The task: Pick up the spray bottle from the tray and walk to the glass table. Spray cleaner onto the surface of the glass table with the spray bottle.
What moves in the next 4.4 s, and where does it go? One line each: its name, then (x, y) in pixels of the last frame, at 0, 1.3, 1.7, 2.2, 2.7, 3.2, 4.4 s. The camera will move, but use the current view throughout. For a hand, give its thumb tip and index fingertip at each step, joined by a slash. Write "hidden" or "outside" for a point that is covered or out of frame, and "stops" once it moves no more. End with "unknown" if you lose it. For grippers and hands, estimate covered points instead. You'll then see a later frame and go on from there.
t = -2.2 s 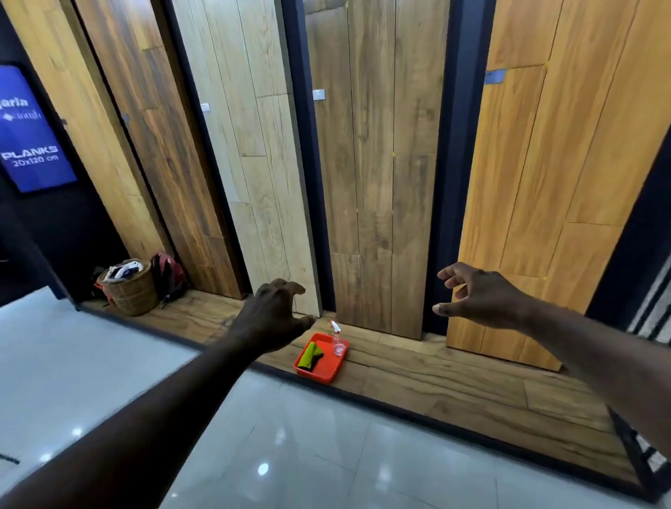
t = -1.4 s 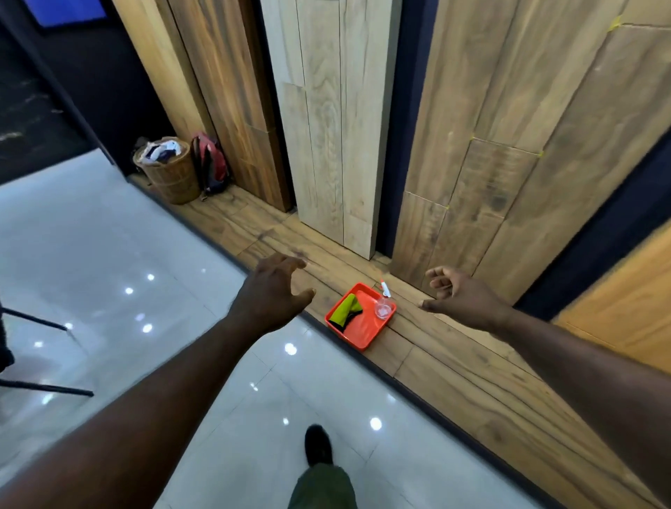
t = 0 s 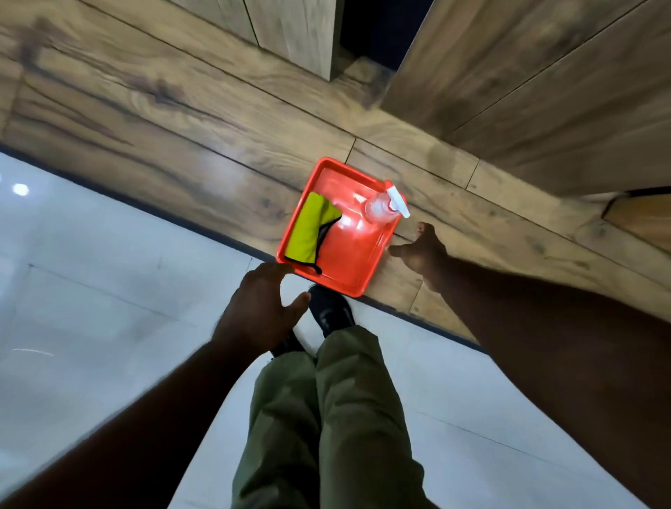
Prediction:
clear spray bottle with white and red trigger: (385, 206) hidden hidden hidden hidden hidden outside

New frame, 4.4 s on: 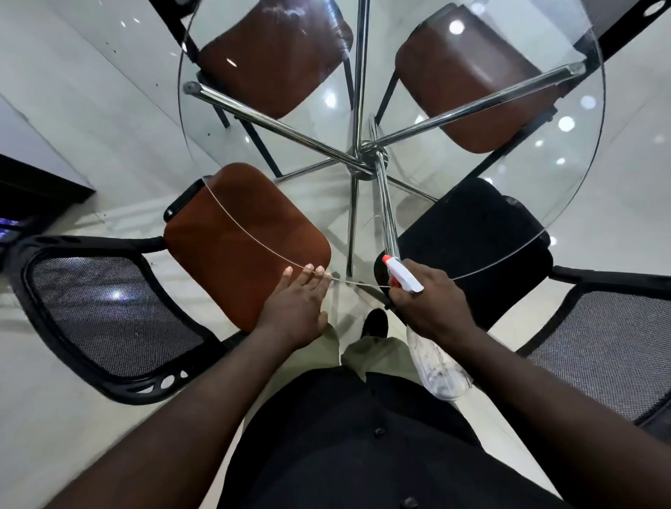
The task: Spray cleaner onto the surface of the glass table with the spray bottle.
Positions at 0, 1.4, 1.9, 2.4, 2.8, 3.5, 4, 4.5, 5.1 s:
clear spray bottle with white and red trigger: (428, 339) (468, 352) (499, 361) (495, 337) (464, 310) (403, 290) (354, 288) (314, 273) (321, 294)
left hand: (328, 309)/(328, 268) (348, 317)/(327, 269) (354, 315)/(332, 298) (357, 308)/(332, 290) (313, 294)/(287, 255) (296, 287)/(288, 248) (262, 280)/(258, 235) (248, 276)/(241, 229) (235, 267)/(232, 241)
right hand: (398, 288)/(402, 288) (437, 304)/(442, 306) (475, 310)/(476, 313) (475, 288)/(472, 283) (446, 250)/(445, 253) (375, 226)/(379, 227) (324, 225)/(336, 236) (276, 214)/(288, 218) (286, 245)/(297, 252)

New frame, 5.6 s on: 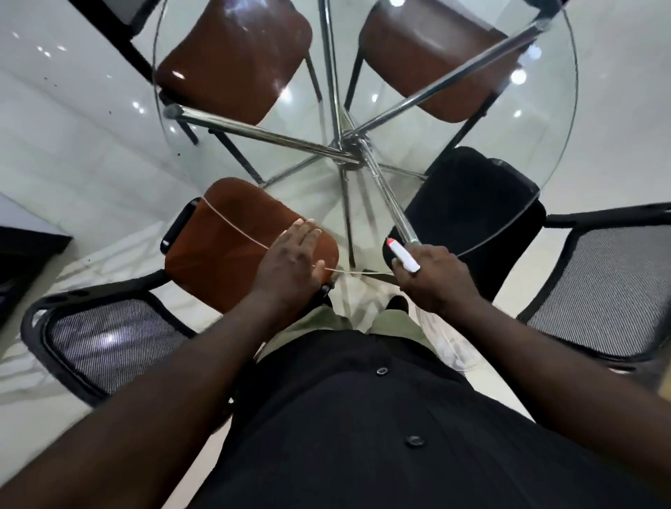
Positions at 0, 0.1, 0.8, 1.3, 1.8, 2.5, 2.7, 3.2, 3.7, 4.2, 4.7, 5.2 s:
clear spray bottle with white and red trigger: (434, 318) (450, 317) (540, 299) (566, 269) (546, 244) (575, 285) (570, 311) (580, 278) (602, 321) outside outside outside
left hand: (321, 263)/(315, 229) (338, 260)/(331, 225) (422, 263)/(417, 224) (442, 259)/(432, 220) (442, 258)/(431, 218) (457, 257)/(449, 216) (454, 259)/(446, 219) (464, 262)/(456, 216) (469, 272)/(472, 215) (617, 352)/(646, 288) outside outside
right hand: (397, 260)/(406, 268) (418, 253)/(427, 265) (520, 237)/(525, 252) (543, 204)/(547, 222) (520, 180)/(523, 193) (554, 223)/(563, 242) (535, 246)/(543, 262) (578, 210)/(572, 226) (618, 250)/(608, 254) outside outside outside

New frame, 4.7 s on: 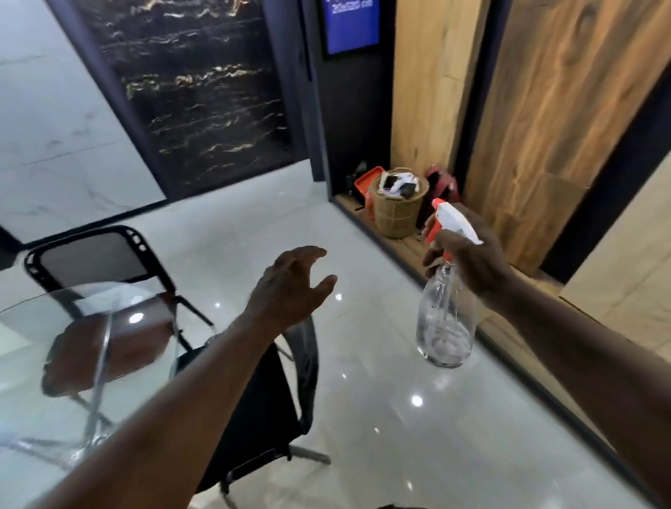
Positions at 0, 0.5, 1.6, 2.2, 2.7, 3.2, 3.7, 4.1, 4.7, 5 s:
clear spray bottle with white and red trigger: (446, 292) (499, 224) (347, 143) (237, 152) (175, 168) (151, 208) (140, 246) (140, 257) (142, 259) (137, 248)
left hand: (342, 272)/(331, 244) (406, 216)/(395, 200) (296, 156)/(284, 157) (199, 187)/(186, 192) (154, 200)/(140, 210) (155, 243)/(148, 259) (170, 286)/(162, 309) (180, 286)/(168, 313) (175, 290)/(167, 311) (167, 290)/(166, 305)
right hand: (443, 244)/(435, 235) (483, 190)/(478, 191) (323, 133)/(324, 136) (217, 152)/(213, 153) (156, 172)/(152, 175) (131, 218)/(133, 226) (129, 272)/(129, 268) (130, 281)/(130, 282) (136, 282)/(133, 280) (130, 270)/(128, 266)

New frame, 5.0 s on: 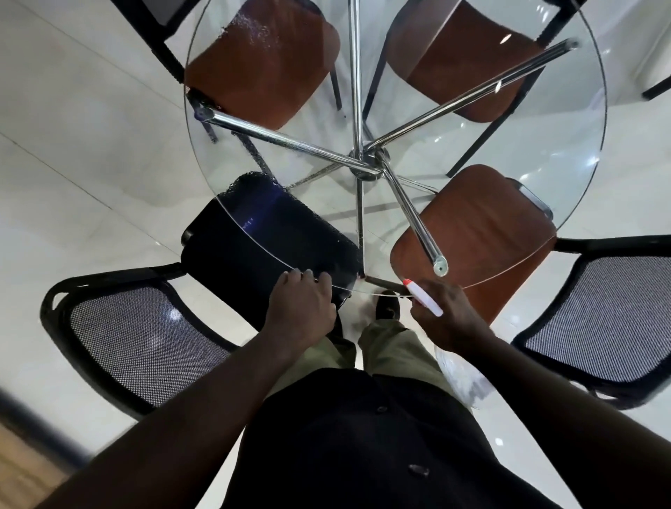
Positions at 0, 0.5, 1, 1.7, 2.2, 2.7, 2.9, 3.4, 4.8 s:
clear spray bottle with white and red trigger: (452, 352) (479, 346) (476, 305) (478, 267) (486, 277) (512, 319) (507, 334) (505, 371) (581, 289)
left hand: (331, 305)/(319, 285) (361, 295)/(352, 267) (369, 282)/(357, 248) (380, 261)/(364, 226) (384, 264)/(371, 228) (396, 273)/(385, 245) (395, 276)/(387, 249) (401, 281)/(394, 256) (475, 252)/(464, 220)
right hand: (422, 305)/(429, 308) (459, 305)/(461, 305) (456, 264)/(459, 268) (457, 224)/(459, 225) (473, 231)/(477, 233) (502, 271)/(511, 278) (501, 286)/(506, 290) (488, 321)/(496, 323) (561, 243)/(569, 247)

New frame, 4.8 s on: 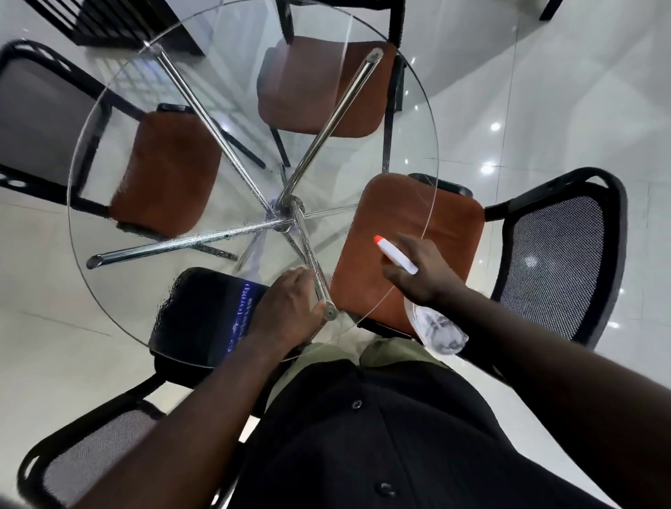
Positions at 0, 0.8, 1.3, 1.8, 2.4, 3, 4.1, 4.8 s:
clear spray bottle with white and red trigger: (423, 302) (440, 360) (410, 426) outside outside outside outside outside
left hand: (324, 300)/(309, 273) (324, 326)/(310, 297) (302, 367)/(294, 324) (408, 414)/(411, 351) outside outside outside outside
right hand: (389, 265)/(398, 265) (404, 320)/(412, 323) (388, 370)/(393, 367) outside/(583, 486) outside outside outside outside

